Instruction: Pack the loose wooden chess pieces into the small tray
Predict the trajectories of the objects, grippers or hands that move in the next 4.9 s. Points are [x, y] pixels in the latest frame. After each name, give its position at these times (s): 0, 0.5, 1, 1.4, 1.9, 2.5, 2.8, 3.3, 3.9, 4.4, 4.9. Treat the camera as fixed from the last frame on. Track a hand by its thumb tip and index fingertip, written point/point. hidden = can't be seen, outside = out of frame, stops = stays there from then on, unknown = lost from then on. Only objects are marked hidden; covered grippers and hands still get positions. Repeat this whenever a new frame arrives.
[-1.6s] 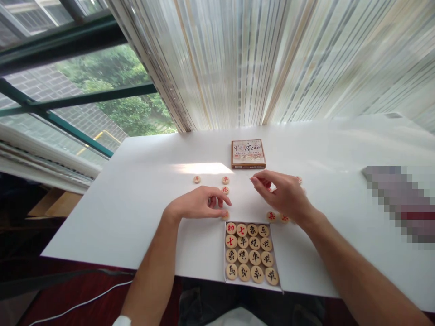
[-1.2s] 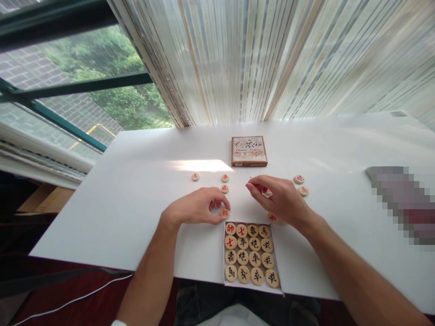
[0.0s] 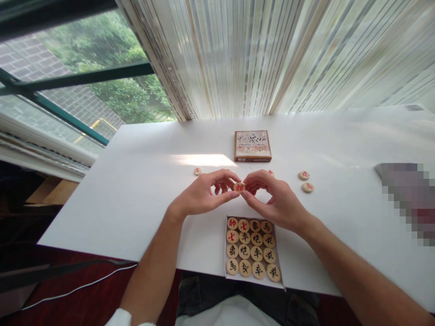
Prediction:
round wooden chess piece with red elephant character: [239, 187] [242, 187] [241, 186] [241, 186] [242, 188] [242, 188] [243, 188] [244, 187] [245, 188] [247, 188] [255, 185]
left hand: [240, 195]/[242, 183] [240, 192]/[241, 181] [240, 193]/[240, 183] [240, 193]/[239, 183] [240, 194]/[239, 183] [239, 191]/[240, 183] [240, 190]/[239, 184] [239, 190]/[241, 183] [244, 196]/[243, 184] [247, 199]/[245, 188] [246, 217]/[244, 202]
right hand: [242, 196]/[244, 188] [242, 196]/[244, 187] [244, 197]/[244, 188] [244, 195]/[242, 186] [243, 196]/[244, 188] [241, 196]/[244, 187] [241, 197]/[244, 189] [239, 195]/[246, 187] [241, 195]/[248, 188] [240, 193]/[249, 190] [250, 181]/[251, 180]

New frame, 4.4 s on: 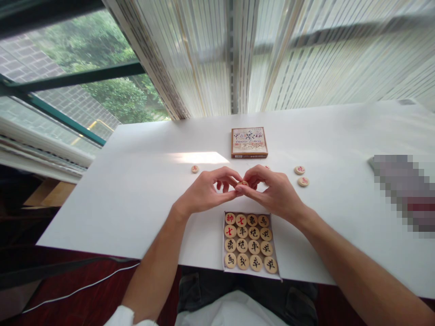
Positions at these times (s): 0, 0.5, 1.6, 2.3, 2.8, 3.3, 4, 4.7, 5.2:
round wooden chess piece with red elephant character: [243, 184] [250, 180] [254, 221] stops
left hand: [243, 194]/[241, 184] [243, 212]/[241, 198] [242, 223]/[244, 219] [243, 223]/[245, 219] [244, 225]/[245, 218] [257, 232]/[260, 224] [253, 226]/[258, 217] [256, 193]/[258, 187] [198, 171]/[198, 162]
right hand: [236, 189]/[245, 186] [246, 176]/[247, 176] [263, 228]/[256, 223] [258, 228]/[255, 225] [256, 226]/[256, 224] [310, 218]/[308, 216] [322, 218]/[317, 215] stops

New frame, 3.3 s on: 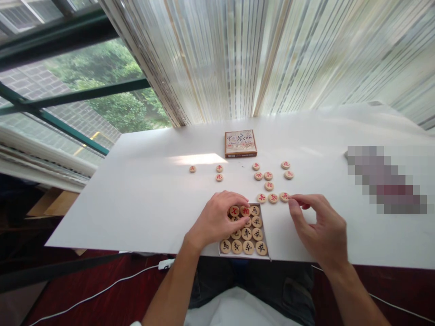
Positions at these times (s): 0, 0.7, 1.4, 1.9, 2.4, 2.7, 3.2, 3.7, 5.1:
round wooden chess piece with red horse character: [192, 168] [192, 168] [192, 168] [192, 168] [191, 165] [220, 154] [242, 175] [244, 179] [247, 181]
left hand: [249, 219]/[250, 211] [245, 215]/[249, 206] [245, 184]/[246, 179] [196, 170]/[195, 163] [196, 167]/[195, 160] [224, 157]/[221, 148] [243, 184]/[244, 170] [244, 188]/[248, 173] [244, 189]/[245, 178]
right hand: [291, 202]/[290, 200] [303, 203]/[299, 201] [302, 201]/[299, 201] [301, 201]/[299, 200] [267, 187]/[264, 186] [243, 166]/[239, 163] [247, 183]/[246, 175] [247, 190]/[247, 178] [250, 187]/[250, 178]

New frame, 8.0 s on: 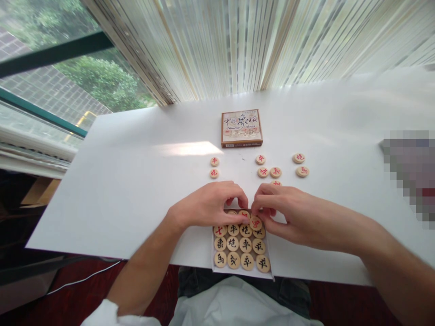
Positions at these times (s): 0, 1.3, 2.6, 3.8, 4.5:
round wooden chess piece with red elephant character: [277, 184] [277, 184] [277, 184] [277, 187] [258, 187]
left hand: [248, 222]/[247, 211] [248, 221]/[244, 213] [235, 181]/[237, 181] [233, 177]/[235, 178] [253, 194]/[250, 188]
right hand: [260, 218]/[262, 226] [263, 221]/[265, 221] [314, 149]/[307, 147] [274, 185]/[286, 187] [258, 192]/[262, 188]

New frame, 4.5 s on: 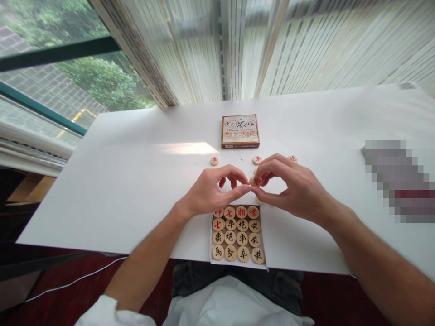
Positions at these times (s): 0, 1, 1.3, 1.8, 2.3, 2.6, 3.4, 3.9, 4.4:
round wooden chess piece with red elephant character: [256, 181] [248, 181] [248, 181] [249, 181] [249, 181] [249, 180] [245, 183] [223, 209] [214, 233]
left hand: [250, 189]/[247, 184] [246, 189]/[248, 176] [245, 189]/[251, 175] [245, 189]/[251, 174] [245, 188]/[250, 174] [246, 189]/[250, 174] [251, 192]/[250, 176] [225, 217]/[226, 198] [216, 240]/[217, 224]
right hand: [255, 187]/[259, 184] [251, 188]/[255, 185] [253, 189]/[256, 182] [251, 189]/[254, 180] [252, 190]/[254, 181] [253, 189]/[254, 181] [251, 188]/[251, 182] [252, 190]/[251, 189] [251, 191]/[249, 193]

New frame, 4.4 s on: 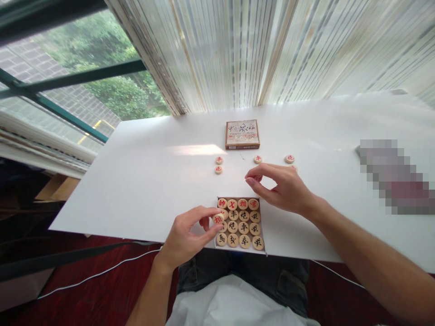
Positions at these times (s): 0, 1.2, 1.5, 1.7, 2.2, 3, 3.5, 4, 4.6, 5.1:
round wooden chess piece with red elephant character: [218, 219] [225, 227] [233, 235] [233, 236] [222, 230] hidden hidden hidden [222, 226] [222, 226]
left hand: [220, 225]/[221, 212] [219, 230]/[222, 226] [219, 230]/[224, 226] [235, 239]/[237, 237] [224, 230]/[227, 228] [225, 215]/[235, 204] [225, 215]/[236, 202] [224, 210]/[233, 198] [224, 184]/[228, 174] [209, 127]/[211, 127]
right hand: [250, 181]/[249, 183] [249, 181]/[249, 184] [249, 181]/[249, 184] [248, 182]/[248, 184] [244, 215]/[237, 195] [247, 207]/[240, 196] [248, 208]/[240, 198] [248, 207]/[241, 196] [271, 160]/[269, 161] [277, 151]/[275, 154]

